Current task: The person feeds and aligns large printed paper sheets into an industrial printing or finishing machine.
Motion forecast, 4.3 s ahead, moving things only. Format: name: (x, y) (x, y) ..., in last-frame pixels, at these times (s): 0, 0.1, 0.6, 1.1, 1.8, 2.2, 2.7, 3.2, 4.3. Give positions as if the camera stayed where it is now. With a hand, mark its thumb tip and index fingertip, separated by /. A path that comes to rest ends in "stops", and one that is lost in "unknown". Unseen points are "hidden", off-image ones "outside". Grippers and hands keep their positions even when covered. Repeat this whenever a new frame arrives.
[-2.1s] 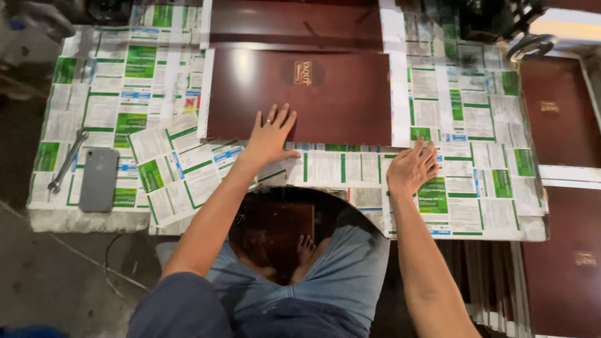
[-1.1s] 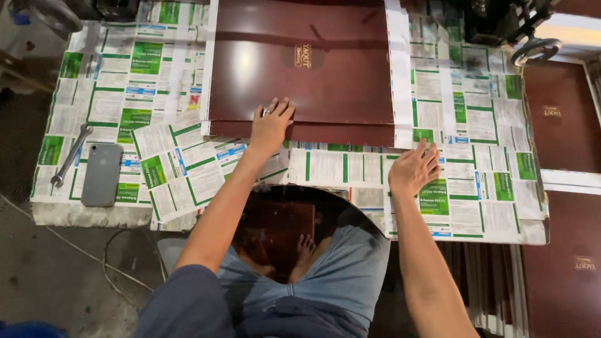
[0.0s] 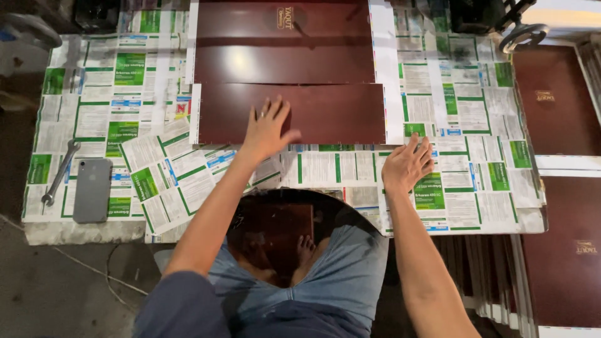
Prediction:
maroon printed sheet with gold logo: (293, 111) (292, 114) (283, 104) (294, 81) (283, 65) (289, 42) (280, 9) (280, 9) hidden
maroon printed sheet with gold logo: hidden hidden hidden (302, 134) (302, 134) (302, 134) (291, 99) (286, 88) (288, 46)
left hand: (295, 133)/(285, 103) (295, 149)/(284, 115) (289, 127)/(278, 105) (286, 137)/(288, 119) (282, 123)/(282, 109) (286, 102)/(286, 88) (298, 111)/(293, 85) (281, 148)/(289, 122) (277, 110)/(282, 95)

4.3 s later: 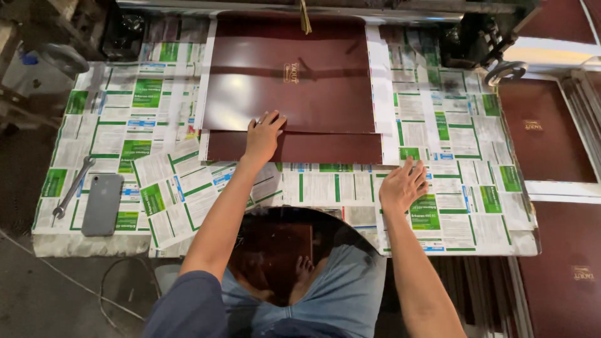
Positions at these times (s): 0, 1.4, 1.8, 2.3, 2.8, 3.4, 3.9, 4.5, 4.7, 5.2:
maroon printed sheet with gold logo: (291, 75) (281, 38) hidden hidden hidden hidden hidden hidden hidden hidden
maroon printed sheet with gold logo: (300, 148) (284, 101) (288, 94) (289, 74) (293, 50) (292, 33) (292, 33) hidden hidden hidden
maroon printed sheet with gold logo: hidden (299, 153) (299, 153) (299, 153) (299, 153) (291, 101) (290, 99) (288, 96) (289, 85) (291, 65)
left hand: (279, 131)/(284, 118) (280, 146)/(282, 134) (282, 152)/(286, 141) (282, 130)/(285, 122) (292, 112)/(292, 95) (282, 163)/(286, 145) (281, 157)/(285, 141) (277, 156)/(281, 145) (280, 143)/(282, 133) (281, 123)/(283, 110)

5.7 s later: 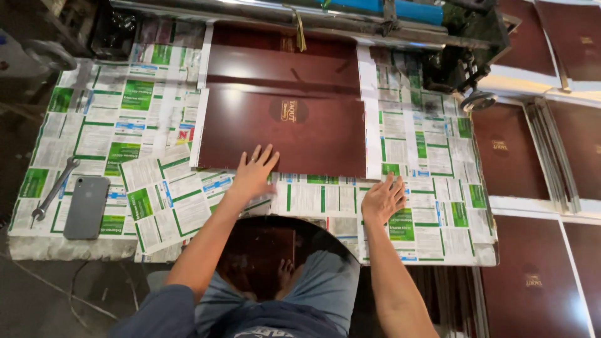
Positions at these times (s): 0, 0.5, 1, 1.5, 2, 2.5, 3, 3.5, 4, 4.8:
maroon printed sheet with gold logo: (285, 120) (283, 108) (276, 107) (277, 87) (279, 74) (281, 65) hidden hidden hidden hidden
maroon printed sheet with gold logo: hidden (289, 164) (289, 164) (289, 164) (289, 164) (279, 121) (281, 105) (279, 102) (281, 80) (282, 49)
left hand: (276, 186)/(279, 149) (269, 156)/(273, 144) (257, 167)/(264, 157) (264, 142)/(266, 135) (269, 126)/(268, 108) (271, 174)/(276, 149) (273, 160)/(273, 144) (272, 158)/(272, 144) (271, 136)/(272, 122) (279, 128)/(266, 101)

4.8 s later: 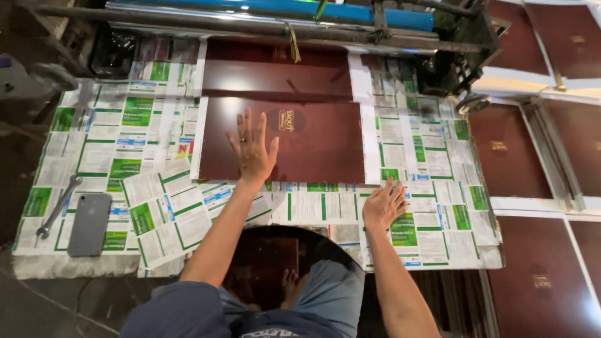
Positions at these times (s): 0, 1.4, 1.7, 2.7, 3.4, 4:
maroon printed sheet with gold logo: (285, 131) (272, 127) (266, 114) (271, 82) (274, 80) (274, 64)
maroon printed sheet with gold logo: hidden hidden (254, 173) (275, 154) (279, 154) (274, 130)
left hand: (278, 142)/(265, 116) (207, 194)/(170, 176) (207, 195)/(176, 176) (205, 194)/(181, 173) (204, 194)/(178, 174) (208, 192)/(178, 169)
right hand: (379, 189)/(391, 178) (300, 175)/(281, 165) (290, 179)/(278, 160) (274, 185)/(283, 156) (283, 143)/(291, 127) (290, 183)/(286, 156)

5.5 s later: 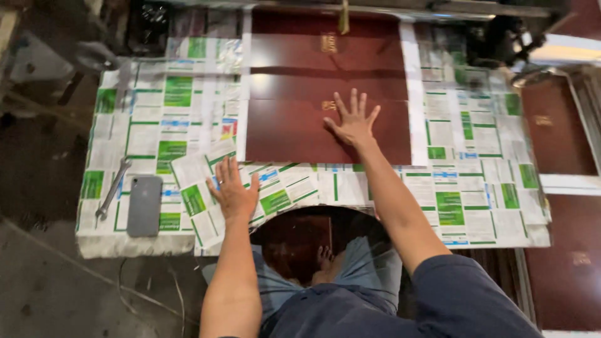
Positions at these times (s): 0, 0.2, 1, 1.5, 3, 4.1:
maroon printed sheet with gold logo: (328, 127) (329, 118) (330, 89) (321, 80) (316, 23) hidden
maroon printed sheet with gold logo: hidden hidden (321, 154) (321, 154) (322, 100) (322, 65)
left hand: (257, 176)/(233, 158) (257, 176)/(233, 158) (258, 176)/(236, 156) (255, 175)/(232, 154) (255, 173)/(222, 152) (254, 173)/(231, 151)
right hand: (323, 122)/(337, 94) (319, 137)/(334, 106) (340, 154)/(335, 134) (322, 161)/(334, 131) (343, 149)/(334, 137) (328, 138)/(335, 114)

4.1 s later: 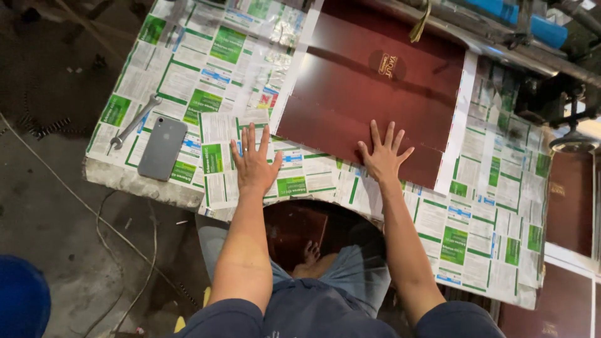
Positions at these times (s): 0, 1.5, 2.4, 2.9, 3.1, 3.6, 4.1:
maroon printed sheet with gold logo: (355, 146) (378, 92) (384, 59) (391, 41) (391, 41) (391, 41) hidden
maroon printed sheet with gold logo: hidden hidden (357, 141) (372, 110) (374, 108) (374, 95) (376, 83)
right hand: (360, 143)/(374, 122) (349, 171)/(365, 149) (357, 129)/(376, 107) (345, 168)/(359, 141) (357, 167)/(359, 142) (352, 170)/(365, 147) (345, 161)/(365, 140)

